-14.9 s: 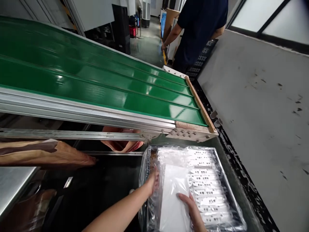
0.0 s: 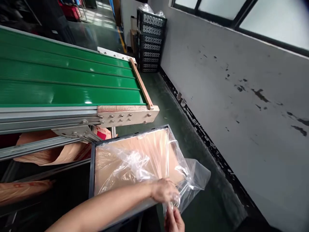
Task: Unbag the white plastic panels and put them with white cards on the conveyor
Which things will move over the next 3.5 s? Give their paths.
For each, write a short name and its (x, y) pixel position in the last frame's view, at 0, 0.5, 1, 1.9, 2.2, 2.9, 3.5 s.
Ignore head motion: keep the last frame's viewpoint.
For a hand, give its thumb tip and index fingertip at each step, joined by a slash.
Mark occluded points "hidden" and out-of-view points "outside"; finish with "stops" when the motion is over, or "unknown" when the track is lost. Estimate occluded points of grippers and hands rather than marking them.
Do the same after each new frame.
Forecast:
large clear plastic liner bag: (150, 171) (144, 173) (141, 170) (146, 169) (143, 173) stops
left hand: (173, 209)/(176, 211) (149, 173)/(146, 171) (150, 169)/(150, 169) (139, 163)/(142, 166) (137, 173)/(133, 180) unknown

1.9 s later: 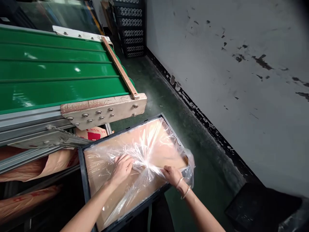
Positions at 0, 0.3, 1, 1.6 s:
large clear plastic liner bag: (142, 166) (140, 172) (138, 174) (140, 171)
left hand: (134, 163)/(138, 164) (132, 174)/(129, 182) unknown
right hand: (161, 171)/(163, 177) (165, 180)/(166, 184) (146, 177)/(151, 183) (155, 170)/(153, 168)

